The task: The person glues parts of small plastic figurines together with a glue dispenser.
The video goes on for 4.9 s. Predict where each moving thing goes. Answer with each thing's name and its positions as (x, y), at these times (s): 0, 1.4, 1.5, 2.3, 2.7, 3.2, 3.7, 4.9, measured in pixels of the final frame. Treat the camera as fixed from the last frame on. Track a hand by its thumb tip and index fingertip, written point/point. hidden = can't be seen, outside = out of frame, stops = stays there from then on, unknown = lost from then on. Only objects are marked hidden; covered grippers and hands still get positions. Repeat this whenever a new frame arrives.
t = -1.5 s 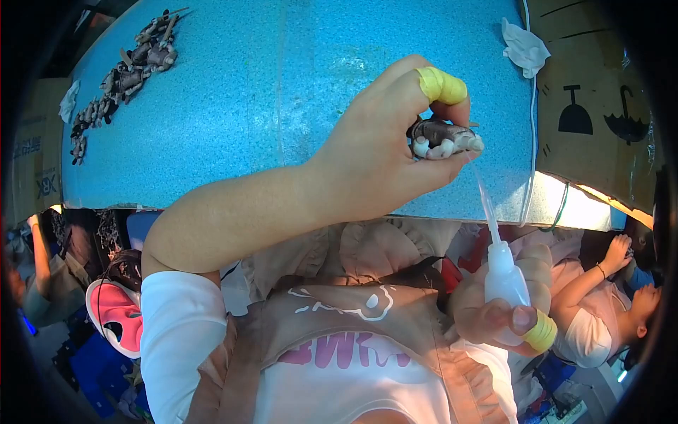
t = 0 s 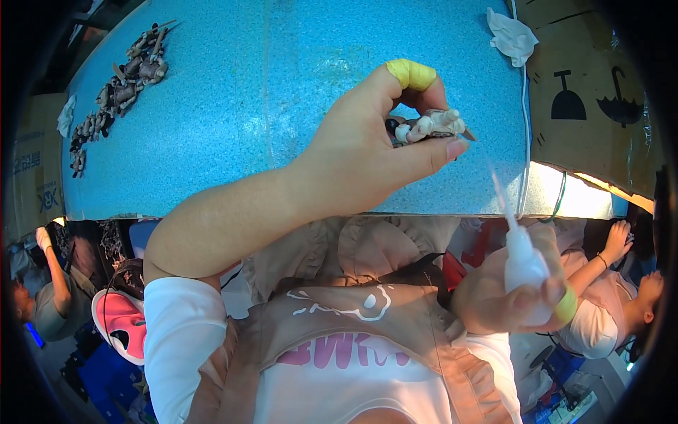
translucent glue bottle with long nozzle: (525, 273) (323, 233) stops
brown and beige plastic figurine: (426, 128) (297, 266) (293, 275) (280, 293) (304, 225) (402, 196) (407, 180) (422, 177)
small beige figurine part: hidden hidden hidden (385, 174) (383, 213) (436, 192) (437, 185) hidden
left hand: (438, 153)/(436, 106) (294, 273)/(282, 255) (294, 282)/(282, 264) (284, 301)/(276, 284) (308, 238)/(304, 211) (400, 212)/(404, 182) (417, 201)/(428, 167) (403, 192)/(432, 161)
right hand: (506, 325)/(541, 283) (394, 96)/(398, 93) (394, 105)/(397, 102) (385, 177)/(380, 172) (395, 215)/(388, 204) (429, 196)/(443, 180) (432, 200)/(452, 176) (439, 194)/(453, 171)

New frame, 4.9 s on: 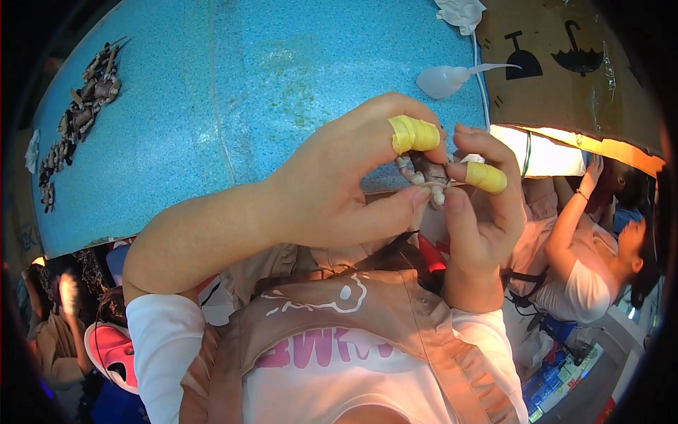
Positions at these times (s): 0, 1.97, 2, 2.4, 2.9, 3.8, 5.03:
brown and beige plastic figurine: (426, 175) (434, 168) (433, 168) (431, 174) (429, 154) (68, 118) hidden
left hand: (406, 189)/(436, 158) (419, 206)/(433, 125) (418, 206)/(432, 124) (411, 211)/(428, 129) (419, 200)/(427, 114) (79, 129)/(76, 114) (394, 194)/(444, 196)
right hand: (442, 191)/(456, 169) (413, 218)/(445, 135) (416, 216)/(446, 133) (412, 220)/(446, 138) (409, 190)/(444, 123) (430, 136)/(435, 119) (494, 202)/(513, 185)

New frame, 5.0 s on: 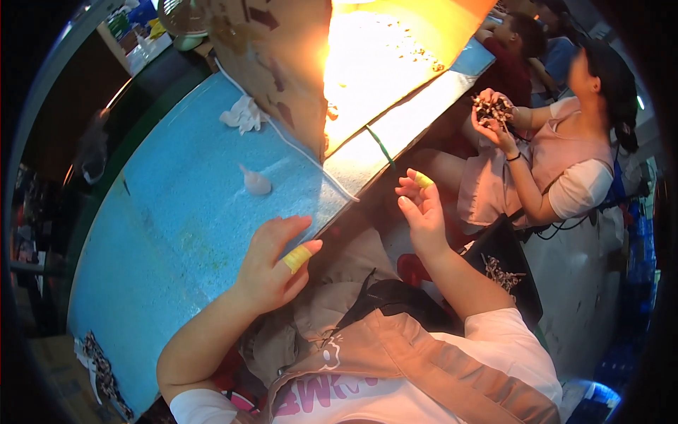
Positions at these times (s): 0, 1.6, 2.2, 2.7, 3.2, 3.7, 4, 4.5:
bunch of plastic figurines: hidden (485, 219) (446, 245) (171, 223) (164, 228) (161, 208) (156, 210) (156, 210)
left hand: (299, 263)/(317, 244) (463, 203)/(473, 204) (419, 248)/(403, 204) (152, 230)/(140, 221) (206, 255)/(175, 231) (192, 222)/(173, 190) (186, 215)/(171, 184) (213, 212)/(201, 182)
right hand: (400, 201)/(408, 172) (468, 230)/(486, 212) (411, 276)/(438, 256) (176, 249)/(168, 214) (321, 223)/(310, 196) (336, 220)/(333, 196) (348, 208)/(348, 184) unknown

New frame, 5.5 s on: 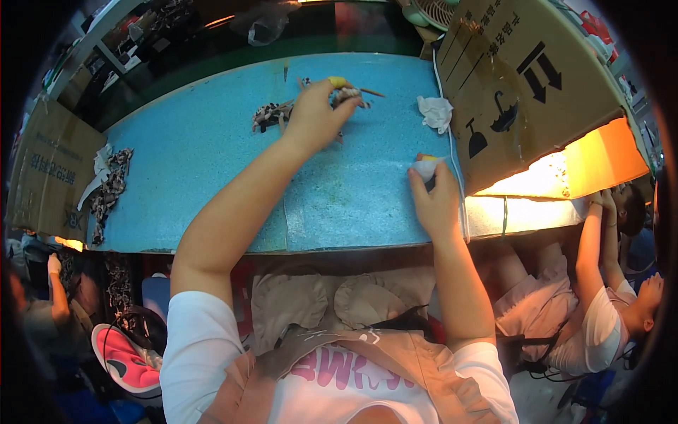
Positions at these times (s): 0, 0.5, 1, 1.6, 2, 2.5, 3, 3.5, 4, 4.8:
translucent glue bottle with long nozzle: (427, 170) (454, 246) (432, 264) (424, 258) (426, 257) (429, 256) (421, 243) (419, 247) (435, 225) (403, 272)
brown and beige plastic figurine: (347, 98) (387, 188) (381, 196) (382, 196) (381, 194) (382, 192) (384, 193) (384, 196) (363, 170) (332, 178)
left hand: (357, 107)/(349, 96) (393, 201)/(393, 185) (387, 206)/(388, 182) (384, 208)/(387, 182) (385, 207)/(387, 182) (385, 204)/(388, 181) (386, 205)/(390, 181) (386, 208)/(390, 186) (370, 184)/(371, 163) (333, 185)/(340, 168)
right hand: (412, 175)/(427, 153) (447, 260)/(475, 231) (429, 278)/(445, 269) (425, 268)/(441, 280) (422, 271)/(443, 282) (423, 270)/(439, 273) (429, 271)/(440, 257) (423, 272)/(433, 259) (429, 247)/(438, 225) (385, 283)/(407, 256)

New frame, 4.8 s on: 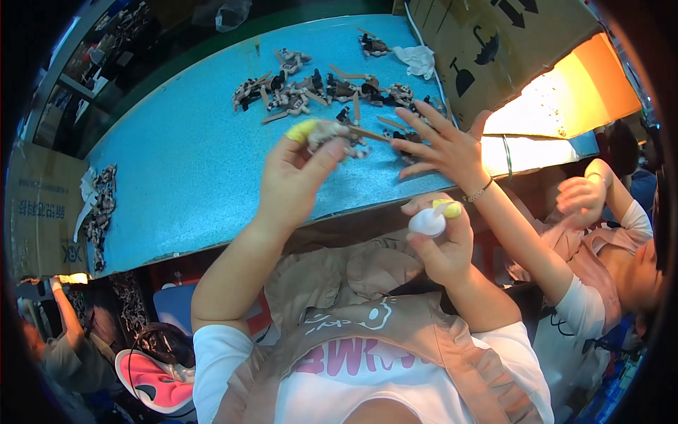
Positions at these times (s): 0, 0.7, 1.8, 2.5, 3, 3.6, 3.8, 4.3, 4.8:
translucent glue bottle with long nozzle: (428, 222) (478, 169) (437, 118) stops
brown and beige plastic figurine: (335, 136) (433, 116) (392, 155) (410, 171) (413, 171) (416, 175) (416, 181) (414, 172) (415, 179)
small beige figurine part: hidden hidden (523, 121) (435, 169) (434, 169) (431, 167) (430, 166) (428, 165) (431, 170)
left hand: (337, 142)/(341, 125) (439, 116)/(443, 115) (392, 168)/(390, 143) (414, 186)/(417, 161) (414, 188)/(420, 158) (407, 188)/(424, 157) (403, 193)/(422, 161) (415, 181)/(424, 161) (410, 187)/(422, 178)
right hand: (408, 240)/(427, 207) (462, 176)/(474, 166) (510, 107)/(512, 103) (434, 178)/(445, 165) (431, 181)/(441, 170) (427, 187)/(430, 169) (424, 191)/(428, 173) (430, 178)/(438, 161) (428, 183)/(437, 159)

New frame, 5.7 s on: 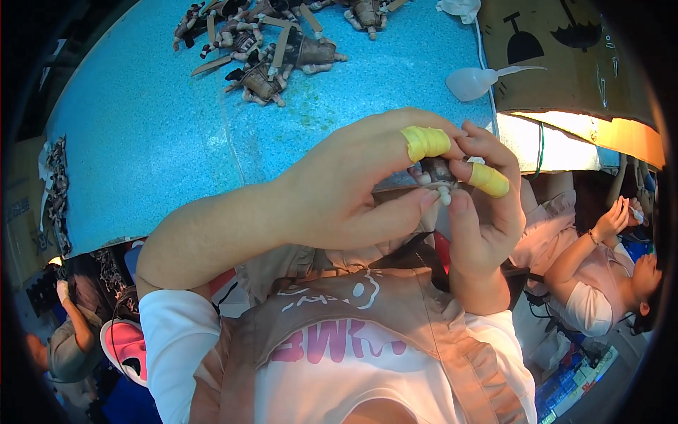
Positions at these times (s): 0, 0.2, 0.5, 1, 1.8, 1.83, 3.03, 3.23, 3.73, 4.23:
brown and beige plastic figurine: (434, 175) (432, 177) (425, 180) (423, 171) (449, 178) (449, 177) (416, 165) (416, 169) (424, 199) (423, 210)
left hand: (417, 191)/(456, 156) (410, 193)/(453, 163) (404, 195)/(446, 163) (408, 183)/(440, 149) (429, 213)/(450, 136) (429, 212)/(450, 136) (418, 186)/(441, 107) (411, 191)/(438, 109) (410, 208)/(476, 153) (409, 204)/(479, 157)
right hand: (444, 194)/(453, 165) (441, 195)/(448, 169) (436, 194)/(444, 176) (430, 187)/(444, 162) (422, 217)/(459, 138) (425, 218)/(460, 138) (414, 189)/(430, 155) (413, 203)/(430, 156) (429, 210)/(443, 172) (429, 195)/(440, 176)

